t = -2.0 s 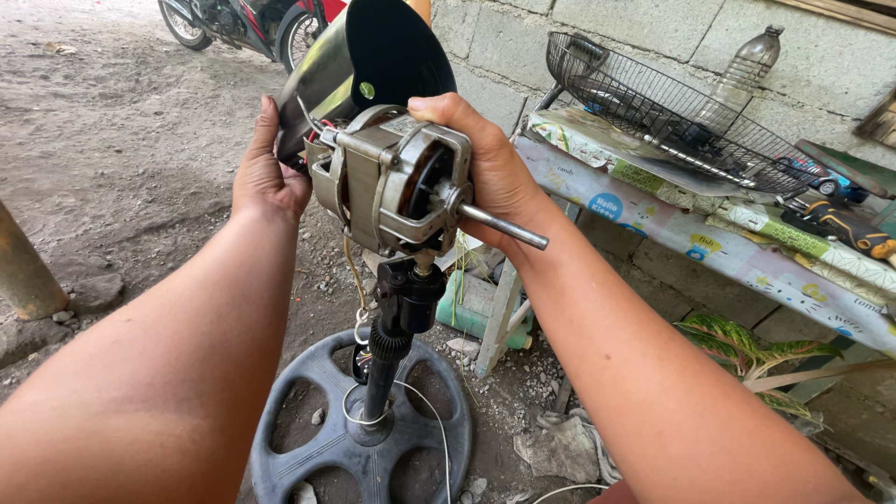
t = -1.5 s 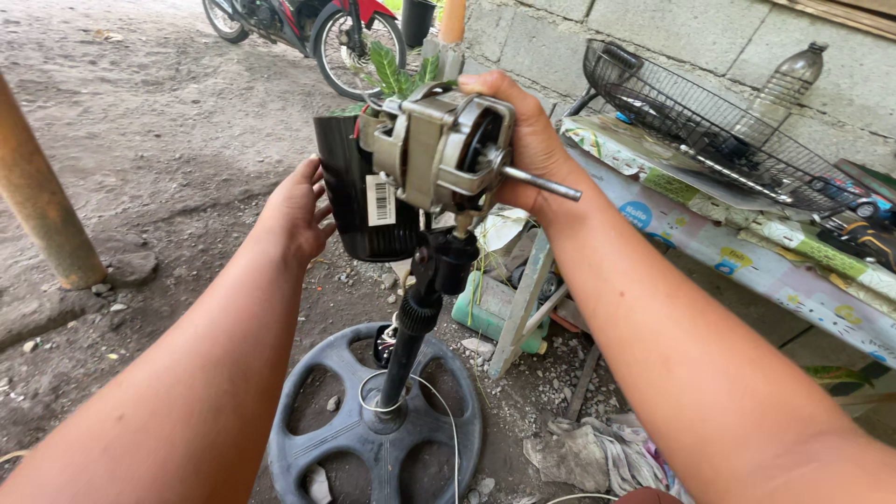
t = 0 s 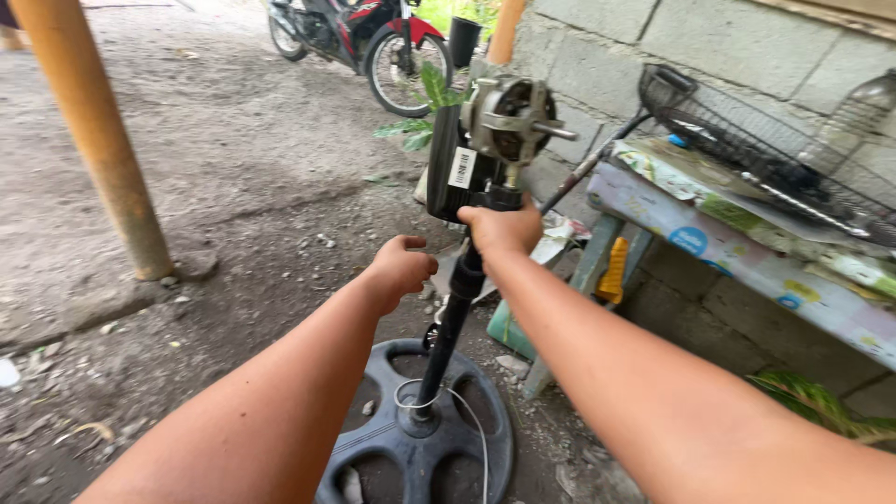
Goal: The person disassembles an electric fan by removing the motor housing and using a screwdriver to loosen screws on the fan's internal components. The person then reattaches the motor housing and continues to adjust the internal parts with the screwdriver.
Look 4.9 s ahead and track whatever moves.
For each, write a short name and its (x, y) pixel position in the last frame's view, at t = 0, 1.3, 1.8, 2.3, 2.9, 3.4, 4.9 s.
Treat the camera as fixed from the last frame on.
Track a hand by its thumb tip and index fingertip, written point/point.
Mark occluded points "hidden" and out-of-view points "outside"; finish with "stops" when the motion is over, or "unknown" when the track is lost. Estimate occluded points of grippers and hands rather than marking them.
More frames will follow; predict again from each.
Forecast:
metal motor of a pedestal fan: (510, 120) (465, 131) (504, 140) (485, 140) (477, 124) (484, 117) (458, 124)
left hand: (433, 270)/(423, 246) (481, 197)/(408, 158) (528, 216)/(472, 177) (498, 215)/(433, 160) (486, 191)/(428, 171) (484, 180)/(424, 149) (453, 188)/(402, 118)
right hand: (465, 212)/(496, 201) (465, 237)/(440, 192) (521, 214)/(529, 155) (529, 227)/(532, 173) (493, 261)/(493, 224) (469, 240)/(495, 193) outside

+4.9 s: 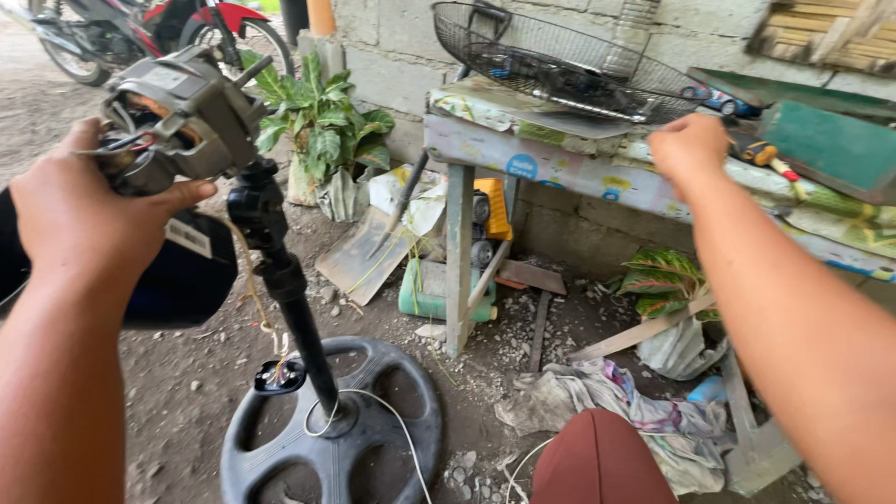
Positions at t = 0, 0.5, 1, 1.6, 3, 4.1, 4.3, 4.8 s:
metal motor of a pedestal fan: (179, 123) (168, 122) (173, 123) (175, 122) (175, 122) (173, 141) (173, 139) (180, 138)
slim steel wrench: hidden hidden hidden hidden hidden (310, 276) (279, 282) (268, 284)
left hand: (210, 194)/(107, 135) (206, 188)/(92, 152) (217, 195)/(82, 150) (285, 194)/(212, 94) (457, 199)/(425, 125) (201, 202)/(67, 149) (212, 200)/(88, 150) (218, 194)/(105, 158)
right hand: (652, 141)/(655, 141) (630, 135)/(629, 134) (604, 94)/(602, 87) (730, 157)/(745, 155) (760, 178)/(779, 183) (317, 301)/(315, 308) (282, 305)/(280, 323) (260, 305)/(263, 320)

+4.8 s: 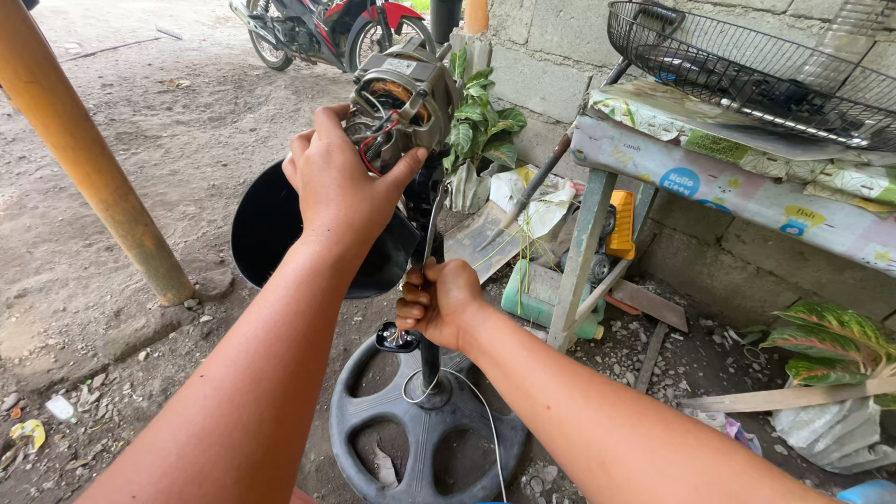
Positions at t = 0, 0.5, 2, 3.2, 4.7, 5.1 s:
left hand: (419, 159)/(344, 115) (420, 158)/(346, 114) (418, 159)/(343, 108) (447, 112)/(359, 72) (443, 114)/(361, 57) (441, 117)/(358, 58)
right hand: (418, 267)/(419, 281) (448, 263)/(446, 280) (436, 270)/(441, 279) (421, 272)/(420, 274) (452, 247)/(430, 286) (451, 241)/(432, 281)

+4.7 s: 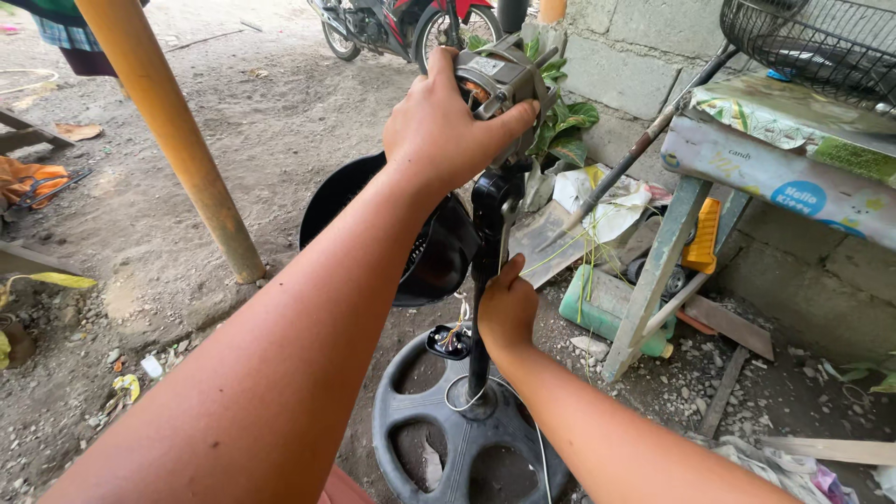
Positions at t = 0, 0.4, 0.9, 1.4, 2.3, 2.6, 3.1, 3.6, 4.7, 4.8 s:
slim steel wrench: (504, 259) (508, 254) (488, 250) (508, 246) (511, 240) (509, 256) (511, 276) (496, 262) (505, 240) (520, 247)
right hand: (519, 255)/(492, 293) (518, 248)/(493, 289) (501, 248)/(471, 275) (519, 246)/(497, 276) (526, 240)/(512, 278) (524, 230)/(516, 276) (514, 262)/(507, 319) (507, 237)/(499, 285) (508, 226)/(496, 254) (506, 222)/(495, 245)

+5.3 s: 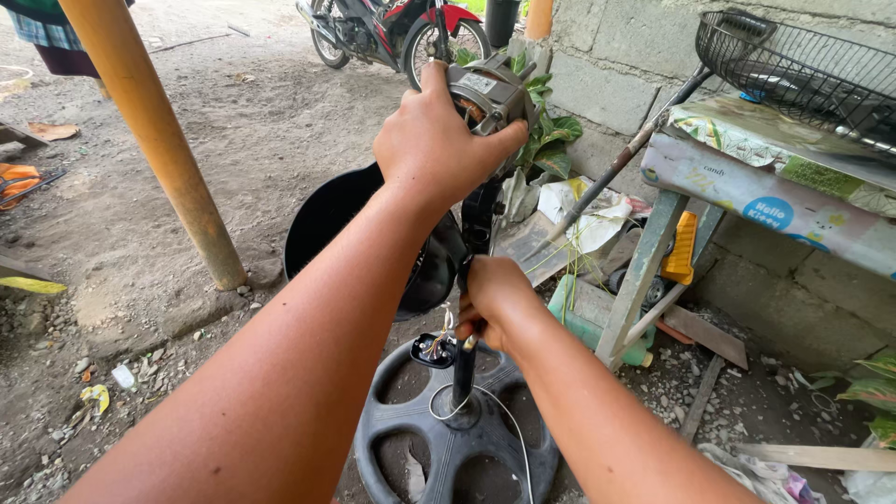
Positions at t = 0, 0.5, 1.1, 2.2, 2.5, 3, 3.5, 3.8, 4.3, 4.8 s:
slim steel wrench: (484, 269) (493, 266) (483, 269) (487, 267) (485, 266) (496, 265) (503, 263) (490, 264) (504, 261) (500, 271)
right hand: (473, 274)/(466, 290) (482, 262)/(483, 268) (481, 244)/(472, 278) (478, 252)/(470, 293) (482, 251)/(462, 290) (479, 253)/(487, 262) (487, 255)/(485, 262) (481, 247)/(476, 277) (496, 264)/(497, 279) (492, 265)/(482, 299)

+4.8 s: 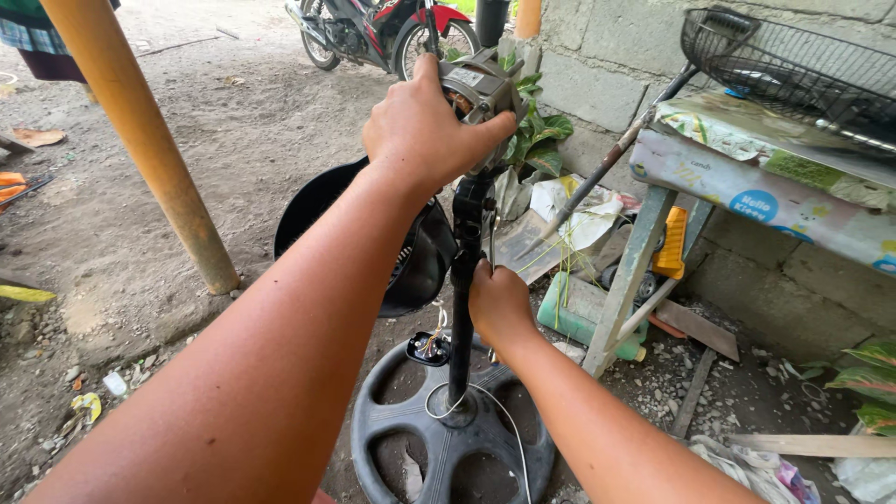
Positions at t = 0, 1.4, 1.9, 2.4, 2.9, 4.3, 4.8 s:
slim steel wrench: (491, 263) (471, 260) (492, 247) (464, 247) (482, 241) (481, 259) (486, 256)
left hand: (508, 127)/(420, 61) (497, 152)/(416, 57) (499, 153)/(419, 60) (502, 149)/(425, 74) (504, 152)/(427, 72) (500, 138)/(431, 94) (506, 139)/(449, 112)
right hand: (483, 256)/(474, 291) (460, 297)/(462, 308) (469, 244)/(465, 259) (441, 245)/(443, 264) (470, 242)/(481, 258) (482, 274)/(475, 297) (485, 272)/(484, 286)

